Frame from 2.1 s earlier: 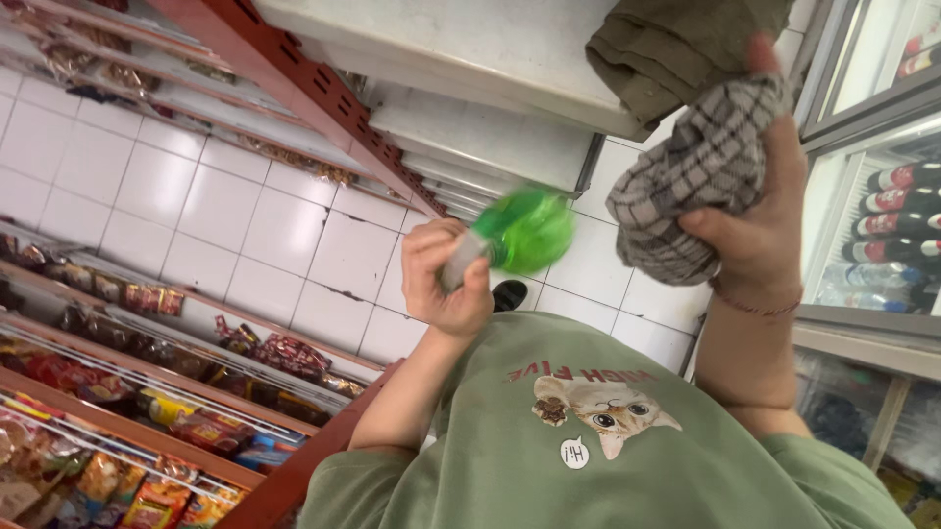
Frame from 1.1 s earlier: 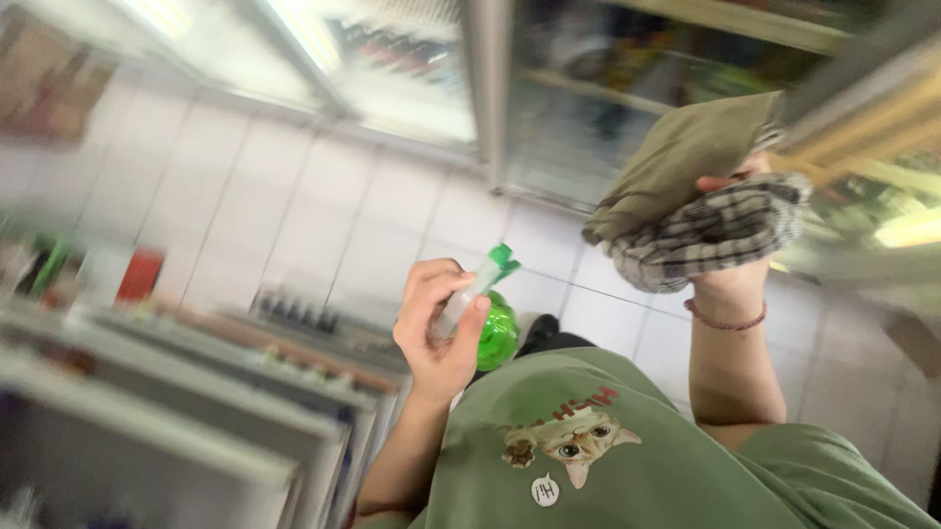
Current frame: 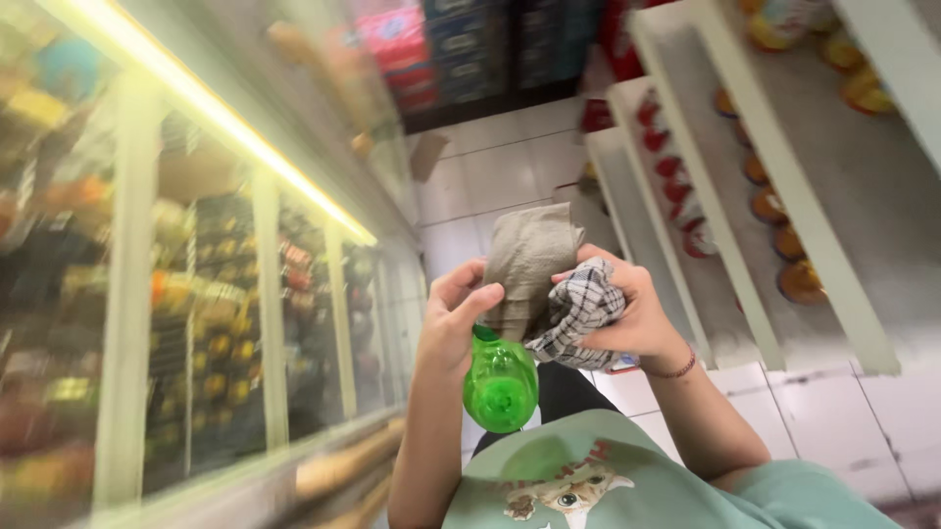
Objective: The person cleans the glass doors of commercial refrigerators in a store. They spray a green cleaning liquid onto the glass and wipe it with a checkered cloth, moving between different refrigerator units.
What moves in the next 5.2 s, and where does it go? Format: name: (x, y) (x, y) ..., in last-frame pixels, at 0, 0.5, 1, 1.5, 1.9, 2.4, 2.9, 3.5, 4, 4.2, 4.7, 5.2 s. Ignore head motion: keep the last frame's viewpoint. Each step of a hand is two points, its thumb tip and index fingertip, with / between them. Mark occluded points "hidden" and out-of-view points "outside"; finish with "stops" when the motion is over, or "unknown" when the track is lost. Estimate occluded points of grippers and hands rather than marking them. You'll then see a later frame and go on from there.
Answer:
green spray bottle: (500, 382) (574, 199) (678, 70) (698, 7) outside outside outside (805, 221) (513, 469) (438, 426) (329, 341) outside
checkered cloth: (582, 312) (775, 209) outside outside outside outside outside outside hidden hidden hidden hidden
olive-brown cloth: (529, 262) (622, 111) (758, 20) outside outside outside outside outside hidden hidden hidden hidden
left hand: (498, 290)/(504, 272) (585, 110)/(591, 107) (720, 6)/(724, 8) outside outside outside outside (805, 256)/(854, 259) (516, 470)/outside (420, 438)/(355, 508) (229, 389)/(133, 422) unknown
right hand: (578, 345)/(566, 291) (825, 207)/(800, 167) outside (889, 70)/outside (802, 15)/outside outside (792, 28)/outside (665, 280)/(764, 377) (507, 386)/(467, 517) (472, 360)/(387, 461) (373, 230)/(274, 253) (164, 198)/outside

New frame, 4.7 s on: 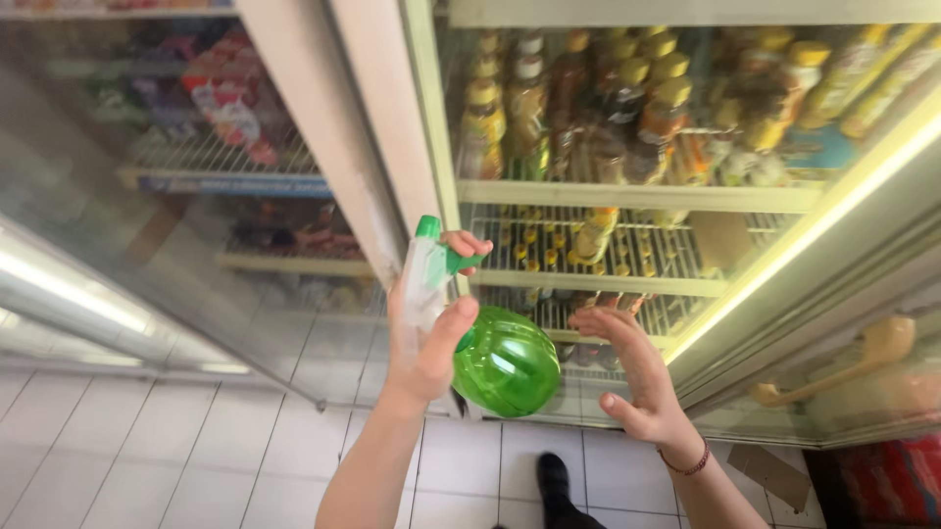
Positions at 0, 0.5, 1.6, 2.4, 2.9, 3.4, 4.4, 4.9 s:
green spray bottle: (493, 350) (721, 188) (734, 249) (675, 402) (535, 426) (576, 472) (907, 453) outside
left hand: (473, 291)/(471, 240) outside (812, 110)/(761, 81) (727, 361)/(706, 330) (547, 377)/(537, 367) (616, 445)/(605, 426) (913, 456)/(894, 424) outside
right hand: (601, 394)/(593, 309) (608, 261)/(753, 95) (649, 335)/(778, 210) (756, 354)/(779, 325) (663, 389)/(672, 360) (677, 421)/(684, 399) (869, 475)/(874, 457) outside

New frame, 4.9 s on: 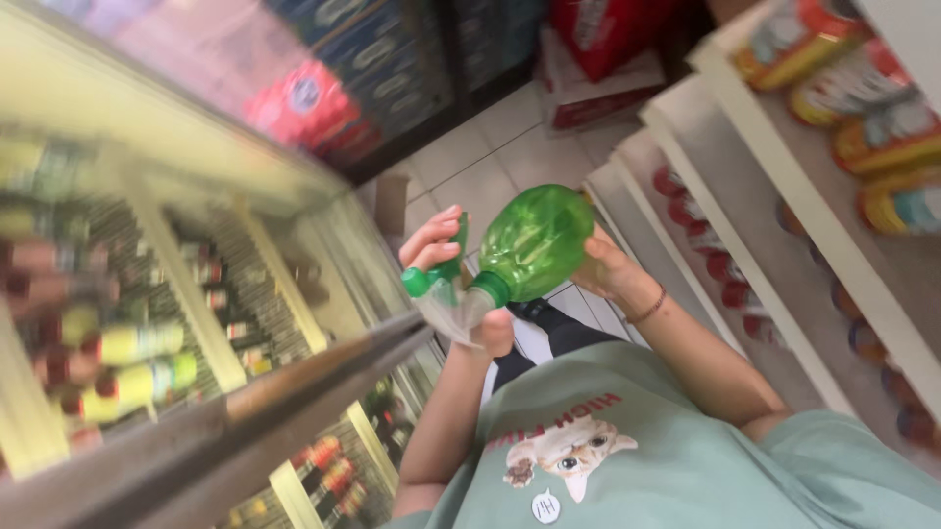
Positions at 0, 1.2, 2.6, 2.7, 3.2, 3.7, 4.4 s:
green spray bottle: (522, 250) outside hidden hidden hidden hidden hidden
olive-brown cloth: hidden outside (500, 346) (421, 409) (319, 511) outside outside
left hand: (506, 315)/(445, 242) outside (460, 374)/(450, 380) (410, 429)/(395, 446) outside outside outside
right hand: (592, 241)/(535, 208) outside (598, 296)/(504, 271) (499, 415)/(416, 340) (308, 483)/(280, 481) outside outside

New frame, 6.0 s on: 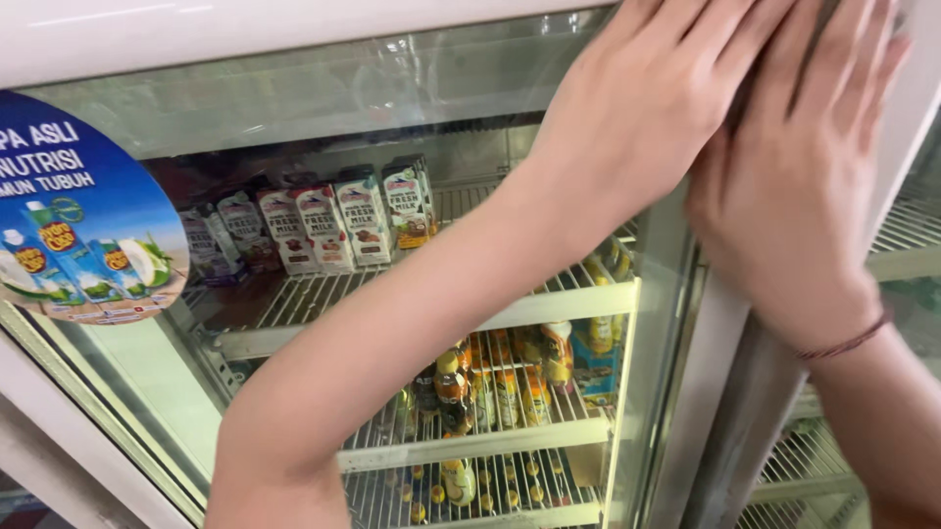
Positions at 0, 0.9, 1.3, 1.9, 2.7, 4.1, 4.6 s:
olive-brown cloth: (787, 51) (360, 94) (138, 126) outside (273, 261) (534, 468) (616, 328)
right hand: (714, 138)/(807, 21) (363, 147)/(380, 28) (191, 173)/(167, 89) (5, 309)/outside (284, 296)/(289, 230) (672, 479)/(651, 471) (716, 490)/(694, 478)

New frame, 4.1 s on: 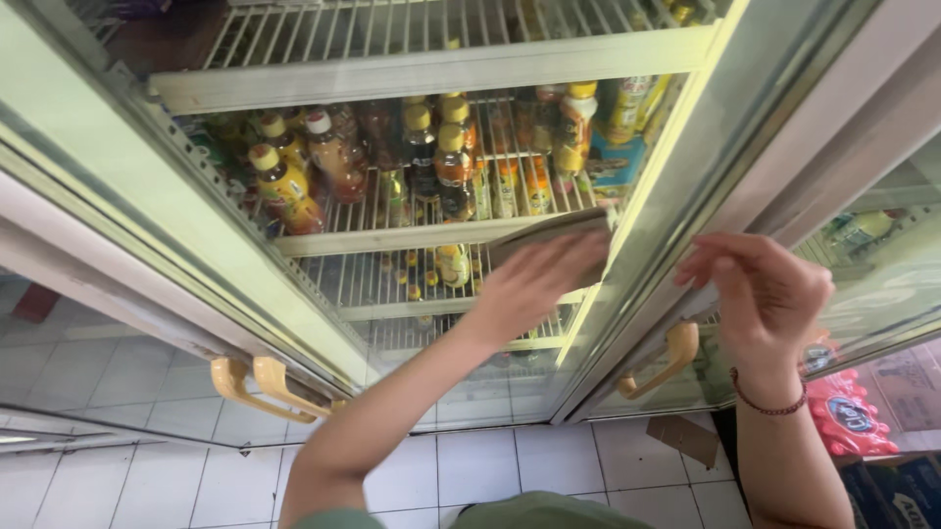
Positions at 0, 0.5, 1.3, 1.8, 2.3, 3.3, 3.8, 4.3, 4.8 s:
olive-brown cloth: (556, 247) (707, 69) (698, 128) (586, 327) (493, 342) (336, 368) (280, 280) (351, 357) (350, 365)
left hand: (567, 263)/(591, 234) (697, 126)/(756, 45) (749, 178)/(767, 100) (580, 337)/(620, 318) unknown
right hand: (723, 255)/(699, 247) (754, 269)/(732, 257) (764, 296)/(743, 286) (666, 332)/(650, 325) (539, 335)/(523, 331) (395, 356)/(385, 346) (396, 371)/(385, 360) (433, 406)/(424, 390) (459, 405)/(453, 395)

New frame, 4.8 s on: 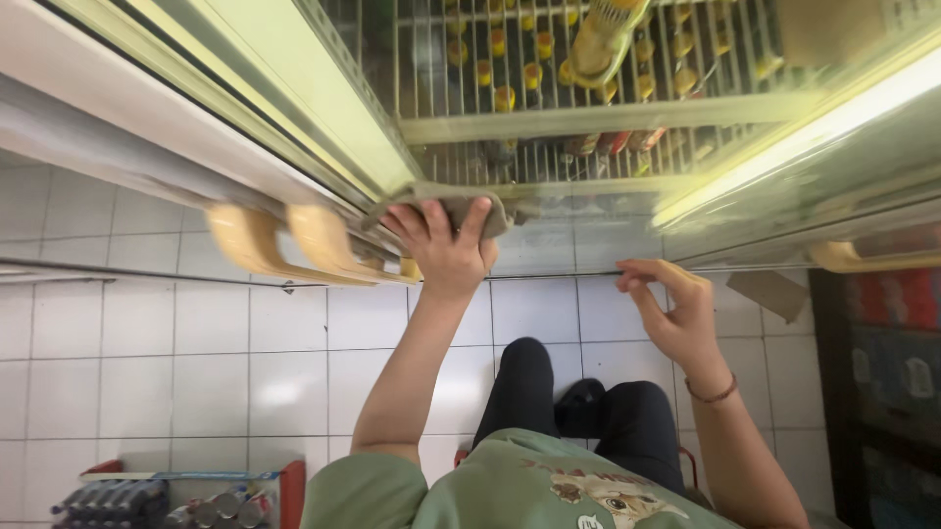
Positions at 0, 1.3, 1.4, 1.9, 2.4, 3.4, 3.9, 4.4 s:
olive-brown cloth: (441, 209) (713, 242) (657, 240) (789, 214) (781, 194) (658, 262) (647, 269) hidden
left hand: (482, 228)/(485, 199) (711, 247)/(751, 244) (676, 247)/(697, 233) (766, 234)/(818, 224) (817, 193)/(858, 191) (660, 262)/(688, 257) (646, 262)/(673, 262) unknown
right hand: (632, 279)/(622, 264) (749, 235)/(792, 221) (750, 245)/(796, 227) (748, 247)/(796, 231) (750, 249)/(798, 244) (723, 286)/(757, 274) (683, 275)/(705, 265) (652, 270)/(659, 264)

